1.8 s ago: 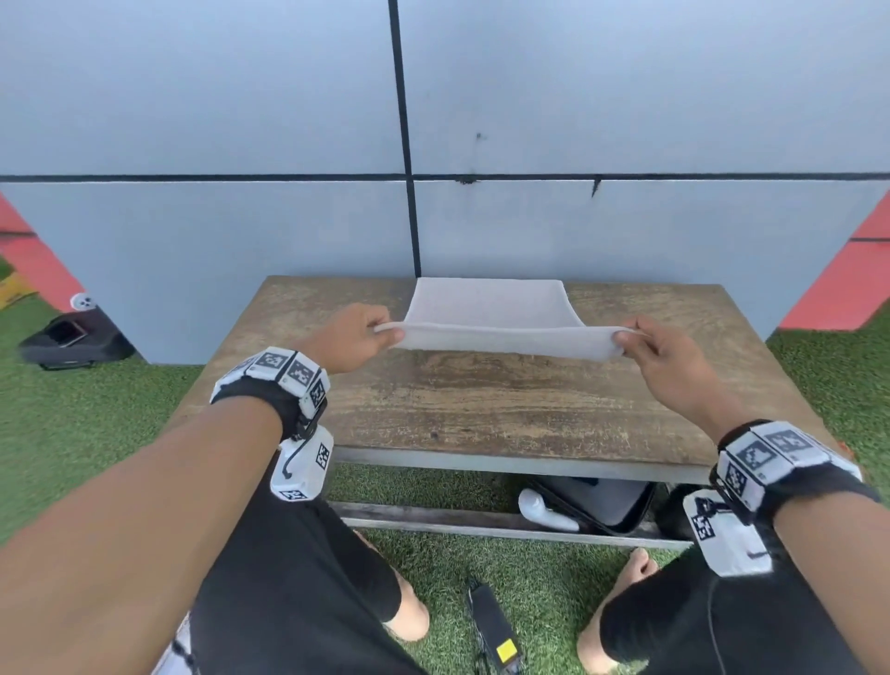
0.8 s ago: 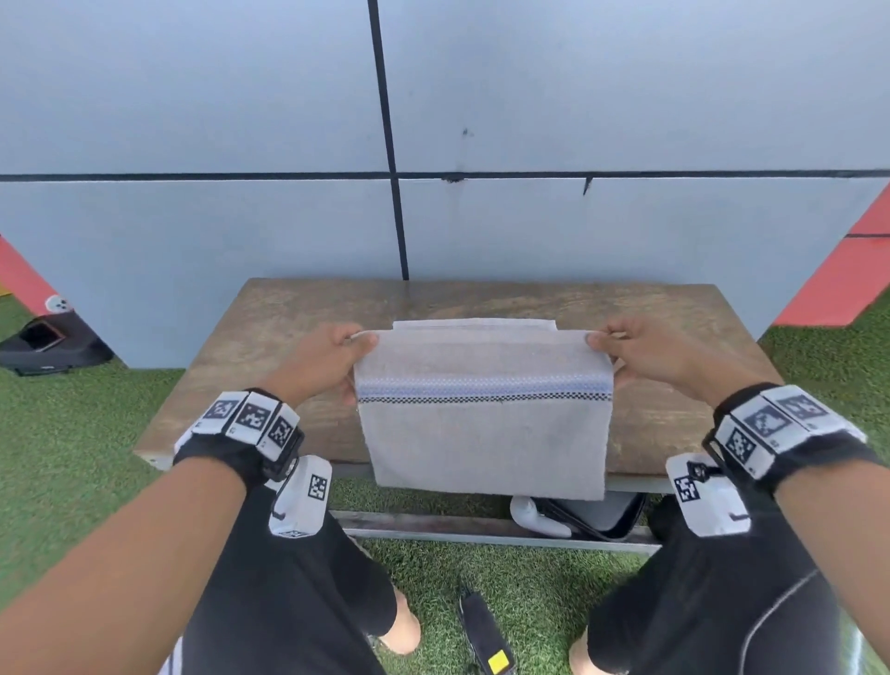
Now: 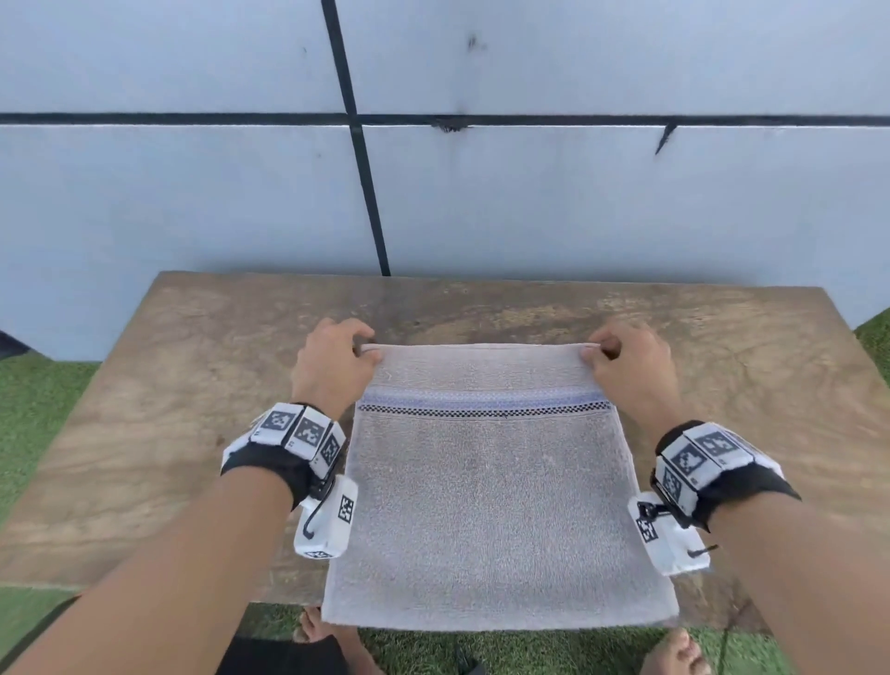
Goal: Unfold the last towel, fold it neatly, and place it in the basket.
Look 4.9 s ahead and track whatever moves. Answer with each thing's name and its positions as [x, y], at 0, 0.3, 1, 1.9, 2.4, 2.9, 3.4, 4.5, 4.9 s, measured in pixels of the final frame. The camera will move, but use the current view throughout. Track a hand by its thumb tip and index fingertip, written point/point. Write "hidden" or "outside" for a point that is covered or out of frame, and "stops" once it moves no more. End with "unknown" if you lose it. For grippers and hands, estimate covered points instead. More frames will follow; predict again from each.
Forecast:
white towel with checkered stripe: [494, 480] [495, 484] [497, 534] [506, 343] [477, 537] [469, 461] [466, 460] [477, 558] [472, 558]
left hand: [378, 353]/[374, 341] [369, 360]/[362, 359] [331, 435]/[328, 431] [279, 367]/[285, 358] [317, 543]/[320, 532] [327, 404]/[336, 415] [344, 408]/[338, 413] [320, 470]/[325, 476] [330, 485]/[327, 502]
right hand: [588, 351]/[590, 348] [602, 353]/[598, 355] [660, 415]/[660, 405] [748, 348]/[740, 336] [668, 567]/[663, 561] [593, 384]/[578, 387] [580, 396]/[572, 401] [640, 484]/[632, 480] [625, 499]/[620, 509]

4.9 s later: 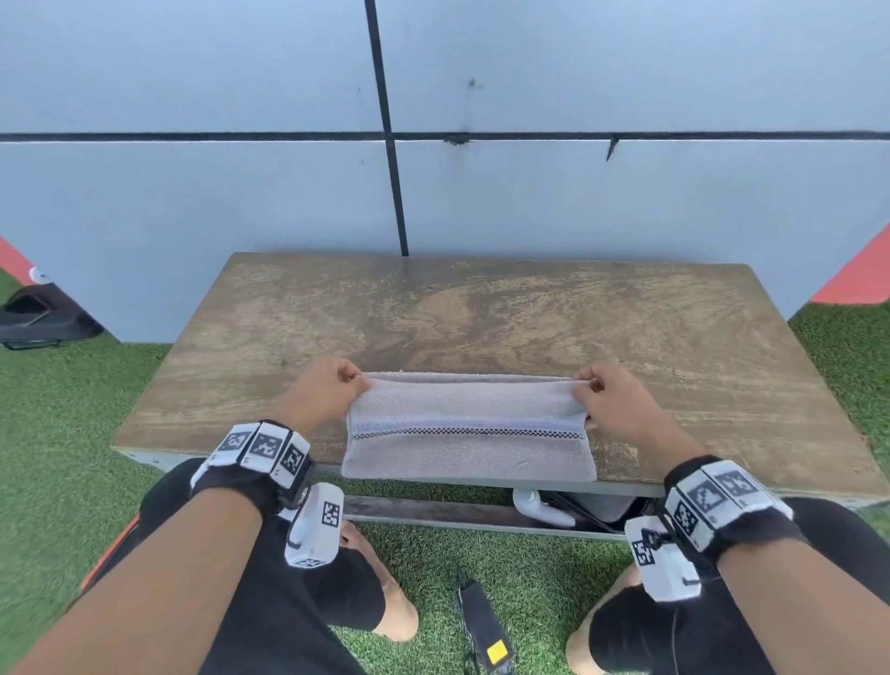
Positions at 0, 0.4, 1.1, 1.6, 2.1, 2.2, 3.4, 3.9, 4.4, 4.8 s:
white towel with checkered stripe: [469, 427] [471, 425] [471, 425] [468, 424] [470, 435] [469, 437] [470, 385] [472, 386] [472, 396] [470, 395]
left hand: [369, 377]/[367, 389] [373, 368]/[367, 376] [377, 370]/[367, 383] [374, 371]/[365, 386] [372, 387]/[363, 397] [369, 391]/[363, 396] [363, 418]/[361, 405] [371, 407]/[353, 430] [366, 422]/[354, 416] [447, 372]/[450, 347]
right hand: [577, 385]/[574, 394] [573, 380]/[571, 387] [570, 384]/[569, 383] [566, 377]/[568, 375] [565, 388]/[572, 380] [567, 393]/[572, 386] [595, 407]/[586, 403] [596, 399]/[605, 414] [591, 428]/[598, 437] [487, 382]/[493, 343]

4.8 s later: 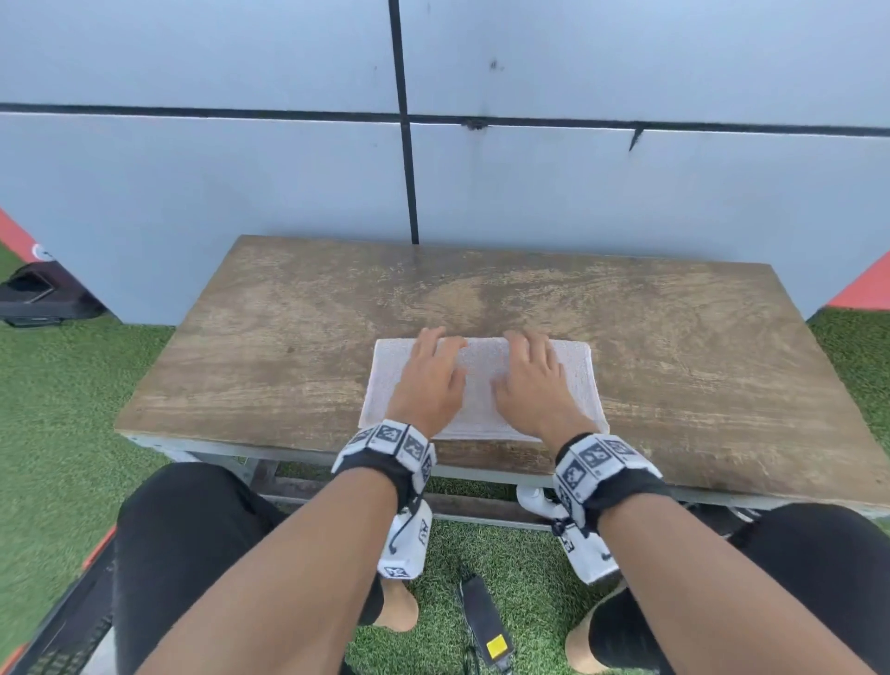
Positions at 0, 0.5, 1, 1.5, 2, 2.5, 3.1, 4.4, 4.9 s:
white towel with checkered stripe: [481, 388] [482, 385] [482, 388] [480, 389] [496, 378] [514, 404] [524, 381] [470, 395] [471, 398]
left hand: [459, 365]/[462, 339] [467, 372]/[466, 340] [463, 382]/[445, 342] [452, 387]/[426, 346] [451, 380]/[424, 378] [432, 454]/[475, 412] [482, 394]/[486, 390] [428, 346]/[419, 375] [430, 354]/[401, 342]
right hand: [499, 376]/[506, 336] [480, 382]/[487, 344] [498, 385]/[524, 345] [515, 385]/[548, 349] [530, 392]/[534, 382] [571, 437]/[546, 392] [566, 479]/[527, 409] [500, 378]/[512, 403] [505, 366]/[534, 360]

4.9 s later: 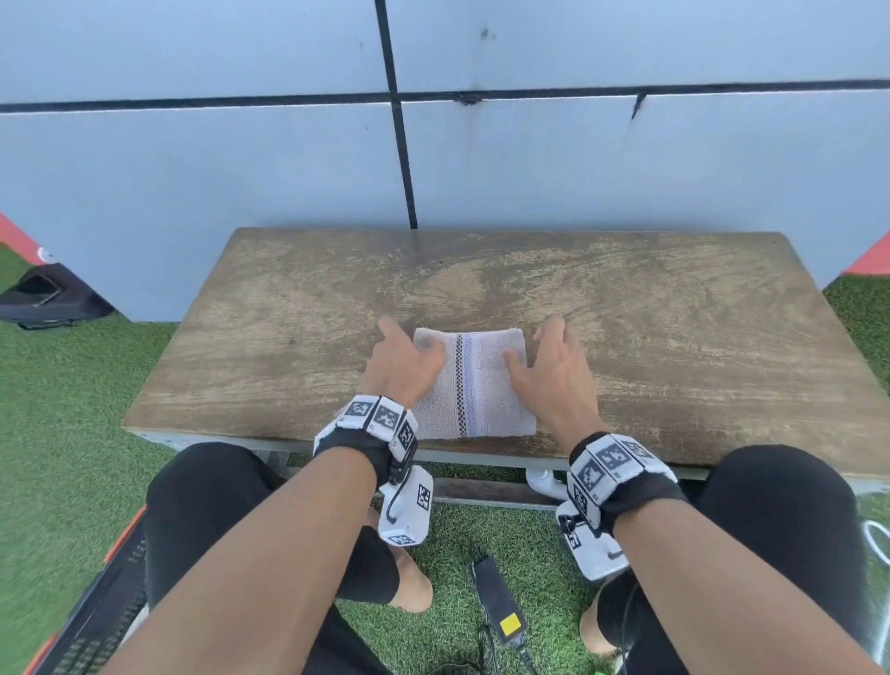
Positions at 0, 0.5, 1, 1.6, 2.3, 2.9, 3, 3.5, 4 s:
white towel with checkered stripe: [474, 384] [471, 376] [469, 369] [466, 376] [458, 387] [329, 337] [214, 361] outside [161, 604]
left hand: [430, 341]/[401, 330] [418, 363]/[404, 381] [461, 370]/[450, 332] [427, 363]/[422, 362] [418, 375]/[421, 378] [265, 319]/[286, 319] [125, 341]/[166, 343] outside [139, 640]/[139, 641]
right hand: [507, 350]/[537, 343] [530, 359]/[544, 347] [476, 378]/[482, 339] [489, 366]/[520, 339] [486, 384]/[498, 368] [345, 312]/[361, 285] [244, 324]/[260, 300] outside/[11, 579] [173, 575]/[171, 572]

